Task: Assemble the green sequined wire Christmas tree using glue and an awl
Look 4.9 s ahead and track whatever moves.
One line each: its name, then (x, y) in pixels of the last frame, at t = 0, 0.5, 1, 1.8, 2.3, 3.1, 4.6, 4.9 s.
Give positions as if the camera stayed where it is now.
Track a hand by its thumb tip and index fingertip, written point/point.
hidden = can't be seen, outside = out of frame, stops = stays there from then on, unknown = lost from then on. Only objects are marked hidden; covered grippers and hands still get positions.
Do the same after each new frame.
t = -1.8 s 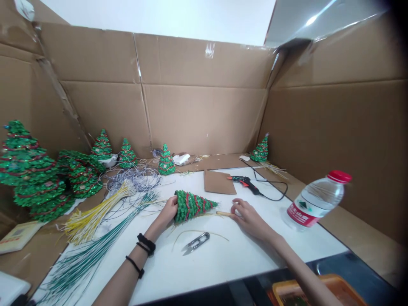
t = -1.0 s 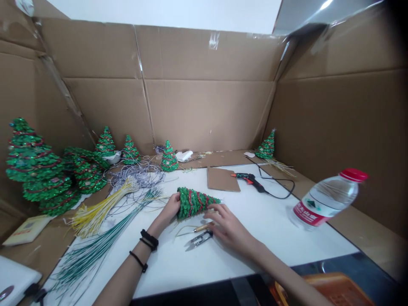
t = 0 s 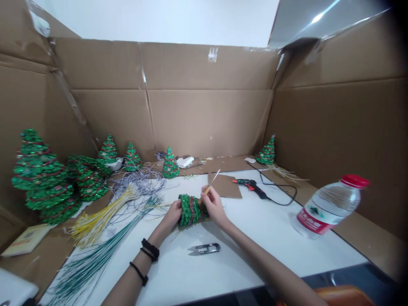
wooden-handled awl: (209, 188) (200, 189) (201, 193) (200, 193) (199, 192) (197, 192) (201, 191) (202, 191)
left hand: (191, 208)/(192, 206) (191, 209)/(192, 207) (192, 208)/(194, 206) (191, 207)/(191, 208) (192, 208)/(192, 207) (191, 207)/(192, 208) (190, 206)/(192, 207) (176, 199)/(172, 211)
right hand: (199, 193)/(201, 195) (199, 185)/(197, 193) (198, 190)/(198, 199) (194, 194)/(194, 201) (193, 194)/(194, 201) (191, 194)/(192, 201) (195, 191)/(195, 197) (195, 190)/(197, 198)

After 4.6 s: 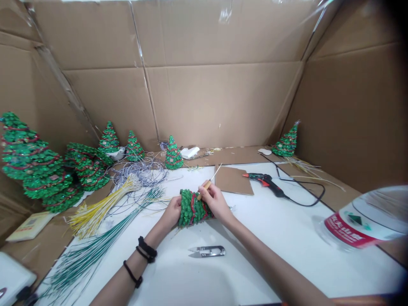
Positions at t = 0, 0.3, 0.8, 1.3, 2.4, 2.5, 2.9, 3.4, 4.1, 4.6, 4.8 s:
wooden-handled awl: (207, 186) (207, 186) (207, 189) (207, 190) (202, 191) (204, 190) (209, 187) (210, 241) (237, 282) outside outside
pale yellow wire strand: hidden hidden (162, 223) (166, 202) (152, 209) (148, 224) (88, 208) (122, 239) (172, 279) (203, 305) outside
left hand: (193, 203)/(196, 203) (178, 194)/(172, 207) (164, 196)/(163, 206) (176, 188)/(177, 197) (172, 182)/(170, 193) (166, 178)/(162, 189) (83, 170)/(78, 189) (49, 233)/(76, 264) outside outside/(208, 293) (207, 305)/(210, 294)
right hand: (199, 187)/(200, 193) (200, 185)/(201, 193) (198, 188)/(199, 194) (197, 190)/(201, 196) (194, 189)/(197, 197) (196, 187)/(199, 195) (204, 183)/(199, 191) (189, 238)/(182, 242) (206, 250)/(193, 253) (205, 279)/(206, 298) (208, 280)/(205, 295)

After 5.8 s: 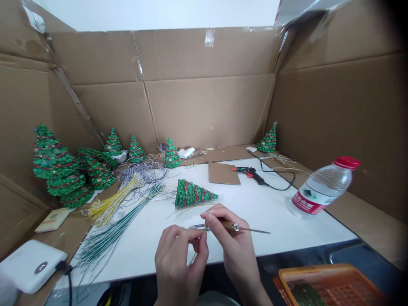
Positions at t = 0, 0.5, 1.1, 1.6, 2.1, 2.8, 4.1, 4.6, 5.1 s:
wooden-handled awl: (230, 226) (261, 226) (268, 216) (266, 210) (237, 197) (209, 185) (195, 186) (232, 177) (210, 181)
pale yellow wire strand: (203, 233) (225, 238) (219, 232) hidden hidden (191, 195) hidden hidden hidden
left hand: (199, 236)/(204, 240) (214, 248)/(212, 264) (195, 247)/(191, 261) (148, 196)/(151, 207) (195, 198)/(197, 206) (182, 191)/(186, 200) (187, 187)/(191, 189) (167, 191)/(166, 197) (157, 196)/(158, 203)
right hand: (207, 215)/(203, 220) (237, 210)/(238, 221) (251, 207)/(251, 219) (250, 212)/(249, 216) unknown

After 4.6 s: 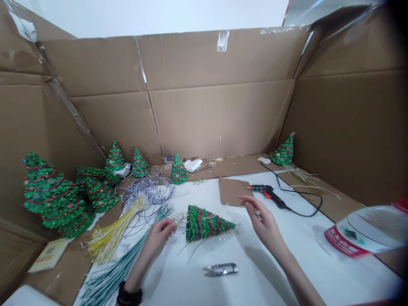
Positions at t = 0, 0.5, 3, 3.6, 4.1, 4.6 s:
wooden-handled awl: (257, 212) (229, 213) hidden (249, 241) hidden hidden
pale yellow wire strand: hidden hidden hidden (239, 207) (216, 250) (216, 250)
left hand: (177, 222)/(177, 228) (166, 228)/(167, 236) (199, 225)/(204, 222) (199, 224)/(204, 220) (199, 224)/(204, 220) (200, 224)/(204, 223)
right hand: (245, 204)/(239, 200) (217, 210)/(216, 213) (289, 171)/(292, 177) (238, 222)/(239, 228) (257, 221)/(258, 232) (262, 191)/(271, 193)

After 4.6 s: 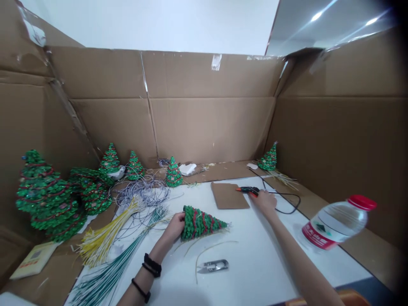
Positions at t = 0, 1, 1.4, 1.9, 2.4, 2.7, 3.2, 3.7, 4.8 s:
hot glue gun: (253, 192) (234, 187) (218, 197) stops
right hand: (250, 193)/(258, 195) (234, 192)/(238, 189) (219, 204)/(224, 200) stops

